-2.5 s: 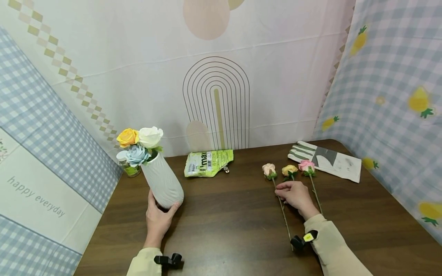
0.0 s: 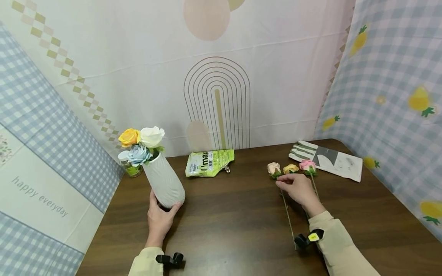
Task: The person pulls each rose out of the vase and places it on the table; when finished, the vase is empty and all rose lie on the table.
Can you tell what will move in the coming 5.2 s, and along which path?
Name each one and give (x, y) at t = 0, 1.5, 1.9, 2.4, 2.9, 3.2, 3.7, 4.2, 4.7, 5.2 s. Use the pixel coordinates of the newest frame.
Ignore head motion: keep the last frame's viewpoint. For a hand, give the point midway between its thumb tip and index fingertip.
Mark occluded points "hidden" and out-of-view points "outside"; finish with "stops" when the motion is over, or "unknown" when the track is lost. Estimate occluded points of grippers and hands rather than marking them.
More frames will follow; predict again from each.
light blue rose: (139, 155) (139, 156) (140, 155) (144, 154) (152, 146) (158, 133) (162, 136) (161, 135) (169, 123) (200, 114)
right hand: (277, 181) (148, 161) (148, 161) (147, 163) (151, 153) (155, 142) (157, 147) (159, 147) (164, 136) (187, 126)

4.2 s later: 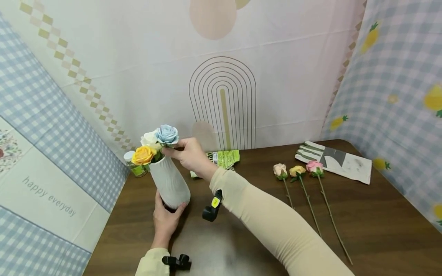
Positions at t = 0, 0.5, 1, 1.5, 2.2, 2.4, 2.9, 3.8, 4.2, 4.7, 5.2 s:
light blue rose: (166, 136) (175, 124) (204, 114) (269, 113) (278, 140) (273, 146) (265, 159) (265, 170) (265, 174) stops
right hand: (164, 148) (170, 137) (193, 127) (250, 122) (273, 154) (270, 160) (268, 169) (268, 181) (268, 186) stops

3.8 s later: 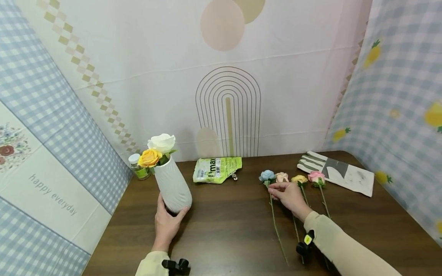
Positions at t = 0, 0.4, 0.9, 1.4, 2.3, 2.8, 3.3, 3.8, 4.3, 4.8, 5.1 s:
right hand: (270, 189) (269, 193) (269, 193) (269, 195) (257, 181) (199, 172) (159, 163) (157, 161) stops

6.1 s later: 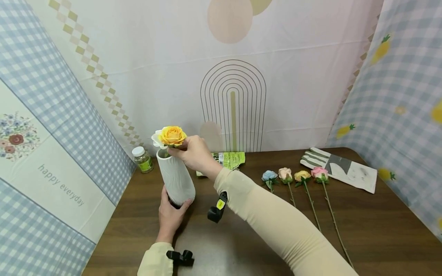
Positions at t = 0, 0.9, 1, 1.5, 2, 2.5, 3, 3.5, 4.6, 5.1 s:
bright yellow rose: (173, 136) (179, 135) (180, 134) (179, 124) (208, 118) (238, 121) (284, 123) (279, 148) (256, 162) (253, 166)
right hand: (171, 151) (177, 148) (177, 148) (175, 140) (194, 130) (220, 130) (263, 135) (269, 161) (258, 176) (255, 180)

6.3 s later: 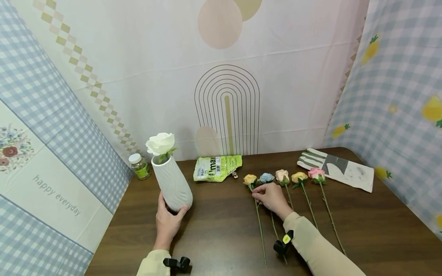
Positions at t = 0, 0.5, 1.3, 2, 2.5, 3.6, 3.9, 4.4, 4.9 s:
white rose: (160, 144) (160, 144) (160, 144) (160, 144) (160, 144) (158, 143) (160, 138) (166, 132) (167, 132)
right hand: (253, 194) (254, 193) (254, 193) (233, 170) (184, 154) (162, 152) (164, 149) (167, 145) (165, 148)

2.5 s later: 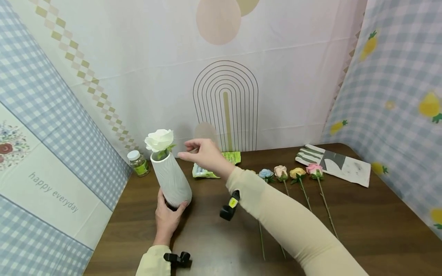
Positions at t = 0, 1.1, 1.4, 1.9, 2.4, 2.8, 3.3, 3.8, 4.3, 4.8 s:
white rose: (159, 140) (157, 140) (159, 135) (165, 129) (166, 129) (171, 128) (174, 131) (177, 126) (195, 110) (200, 102)
right hand: (183, 151) (161, 149) (163, 146) (166, 141) (164, 145) (166, 145) (167, 148) (170, 141) (180, 127) (183, 120)

